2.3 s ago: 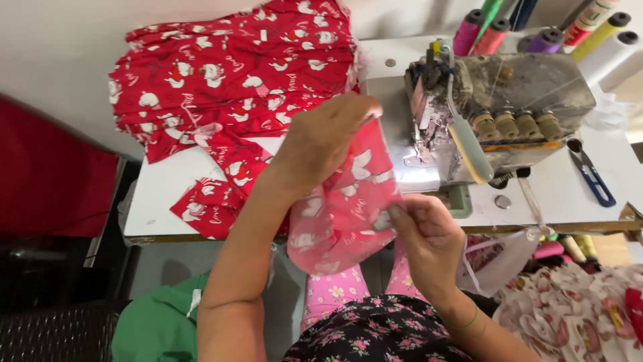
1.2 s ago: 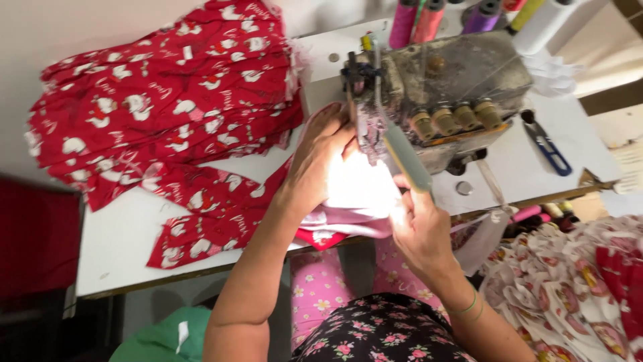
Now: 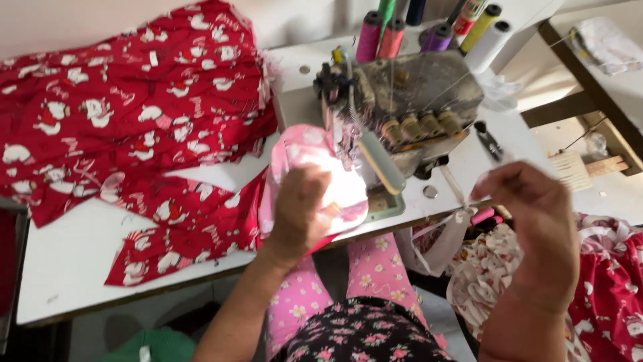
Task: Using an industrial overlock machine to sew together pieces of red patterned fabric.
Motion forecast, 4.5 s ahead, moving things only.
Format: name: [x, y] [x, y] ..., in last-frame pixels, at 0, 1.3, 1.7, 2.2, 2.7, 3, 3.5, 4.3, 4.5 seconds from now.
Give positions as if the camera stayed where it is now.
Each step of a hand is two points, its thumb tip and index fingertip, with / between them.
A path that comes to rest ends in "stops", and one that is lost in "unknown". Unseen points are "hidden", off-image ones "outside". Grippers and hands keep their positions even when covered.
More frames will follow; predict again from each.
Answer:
red patterned fabric garment: [281, 196] [280, 203] [283, 214] [297, 211] [296, 207] [292, 197] [294, 198] [289, 206] [283, 208]
white elastic band loop: hidden [348, 236] [340, 212] [344, 201] [347, 202] [347, 198] [345, 187] [338, 182] [334, 183]
left hand: [320, 188]/[330, 176] [340, 219]/[338, 218] [315, 174]/[332, 166] [318, 166]/[325, 162] [327, 163]/[329, 160] [319, 164]/[329, 154] [322, 138]/[317, 139] [320, 126]/[320, 125] [314, 115]/[316, 118]
right hand: [486, 191]/[481, 192] [358, 223]/[349, 228] [352, 212]/[359, 227] [360, 225]/[370, 246] [364, 224]/[383, 242] [365, 225]/[394, 239] [365, 205]/[386, 220] [354, 205]/[373, 216] [340, 199]/[361, 212]

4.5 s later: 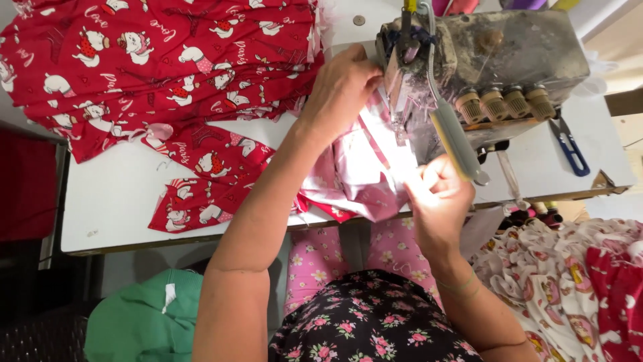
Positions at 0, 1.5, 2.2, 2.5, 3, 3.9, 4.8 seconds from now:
red patterned fabric garment: [332, 176] [319, 178] [348, 189] [346, 189] [348, 187] [378, 191] [354, 195]
white elastic band loop: [392, 156] [359, 204] [384, 217] [387, 222] [397, 207] [387, 208] [376, 196]
left hand: [379, 74]/[380, 77] [334, 227]/[336, 226] [356, 224]/[361, 220] [356, 226]/[361, 223] [394, 239]/[386, 239] [362, 222]/[373, 235] [326, 189]/[346, 218]
right hand: [399, 175]/[423, 194] [352, 244]/[362, 222] [414, 238]/[422, 229] [415, 242]/[417, 235] [390, 250]/[390, 238] [391, 258]/[420, 216] [415, 213]/[410, 214]

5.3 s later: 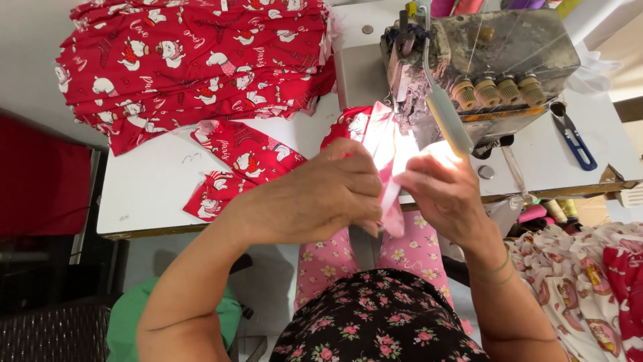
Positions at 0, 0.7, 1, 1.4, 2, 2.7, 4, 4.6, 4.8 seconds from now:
red patterned fabric garment: [347, 146] [353, 164] [359, 160] [353, 153] [344, 144] [337, 170] [342, 151] [329, 154] [328, 160]
white elastic band loop: [394, 166] [400, 178] [402, 175] [400, 164] [392, 141] [399, 180] [406, 159] [397, 152] [400, 161]
left hand: [381, 224]/[370, 226] [367, 181]/[366, 178] [369, 176]/[371, 174] [362, 166]/[366, 171] [344, 140]/[355, 149] [395, 246]/[378, 245] [368, 176]/[373, 172] [389, 183]/[389, 186] [393, 185]/[393, 192]
right hand: [402, 175]/[396, 184] [412, 212]/[407, 218] [416, 211]/[412, 217] [417, 206]/[415, 205] [411, 163]/[415, 151] [403, 187]/[397, 182] [417, 187]/[410, 191] [404, 149]/[403, 152] [400, 155]/[402, 152]

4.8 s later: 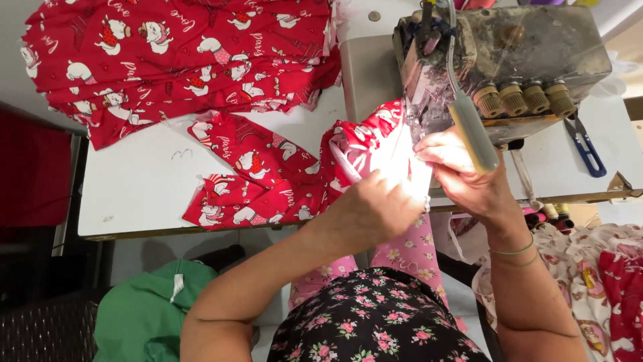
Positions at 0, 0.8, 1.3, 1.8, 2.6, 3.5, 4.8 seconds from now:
red patterned fabric garment: [337, 166] [361, 157] [355, 160] [374, 164] [354, 165] [348, 156] [349, 176]
white elastic band loop: [417, 171] [396, 165] [422, 168] [418, 171] [427, 170] [421, 161] [396, 177]
left hand: [409, 197]/[408, 205] [358, 160]/[359, 154] [423, 205]/[422, 194] [409, 165]/[396, 165] [419, 216]/[427, 212] [421, 178]/[415, 183] [350, 181]/[357, 165]
right hand: [417, 163]/[419, 160] [416, 195]/[408, 195] [436, 186]/[434, 187] [423, 202]/[419, 191] [412, 215]/[415, 209] [414, 191]/[417, 181] [397, 207]/[404, 193]

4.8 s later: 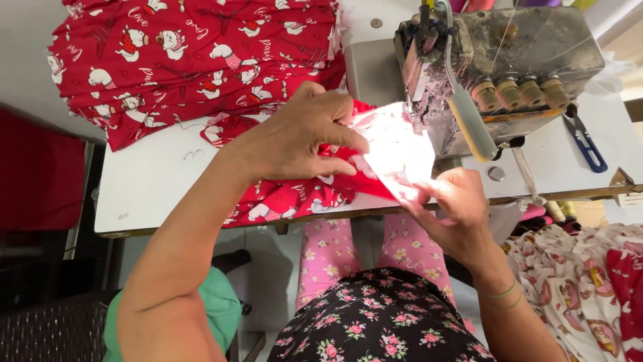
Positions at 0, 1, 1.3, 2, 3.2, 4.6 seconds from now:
red patterned fabric garment: [352, 166] [350, 174] [355, 172] [346, 163] [362, 150] [349, 187]
white elastic band loop: [397, 166] [395, 170] [398, 169] [412, 173] [422, 170] [408, 206]
left hand: [353, 169]/[360, 153] [366, 162]/[346, 161] [364, 187]/[365, 181] [397, 227]/[396, 230] [391, 186]/[396, 182] [403, 312]/[395, 304]
right hand: [398, 196]/[405, 182] [401, 202]/[400, 201] [413, 190]/[410, 195] [422, 205]/[415, 207] [435, 227]/[431, 223] [415, 200]/[413, 194]

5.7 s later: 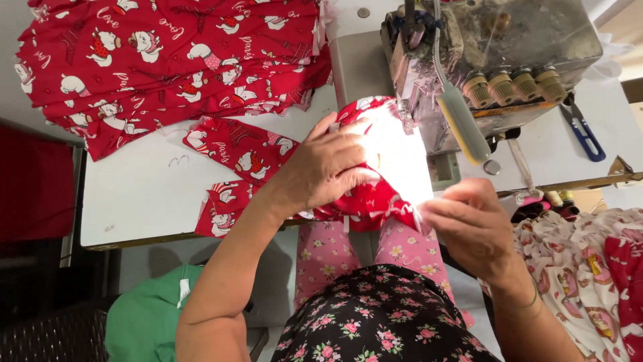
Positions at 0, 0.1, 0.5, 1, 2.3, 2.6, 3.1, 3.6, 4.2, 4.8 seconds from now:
red patterned fabric garment: [347, 171] [346, 166] [338, 165] [333, 192] [339, 159] [338, 163] [337, 158] [341, 151] [317, 175] [299, 170]
white elastic band loop: [414, 171] [412, 166] [401, 149] [400, 192] [408, 158] [409, 173] [407, 149] [380, 85] [375, 139] [354, 107]
blue-handled thread snips: [583, 129] [583, 129] [583, 129] [583, 129] [583, 129] [583, 129] [583, 129] [583, 129] [581, 134] [429, 189]
left hand: [372, 177]/[363, 166] [373, 160]/[363, 157] [375, 145]/[379, 129] [416, 288]/[407, 289] [408, 216]/[393, 195] [403, 210]/[392, 188] [409, 193]/[389, 166] [390, 150]/[392, 122] [350, 138]/[360, 104] [341, 83]/[337, 87]
right hand: [428, 210]/[423, 218] [427, 196]/[422, 204] [415, 168]/[409, 171] [413, 168]/[412, 170] [415, 204]/[411, 207] [419, 228]/[420, 232] [415, 189]/[407, 191] [470, 166]/[485, 154] [585, 149]/[592, 153] [420, 193]/[430, 192]

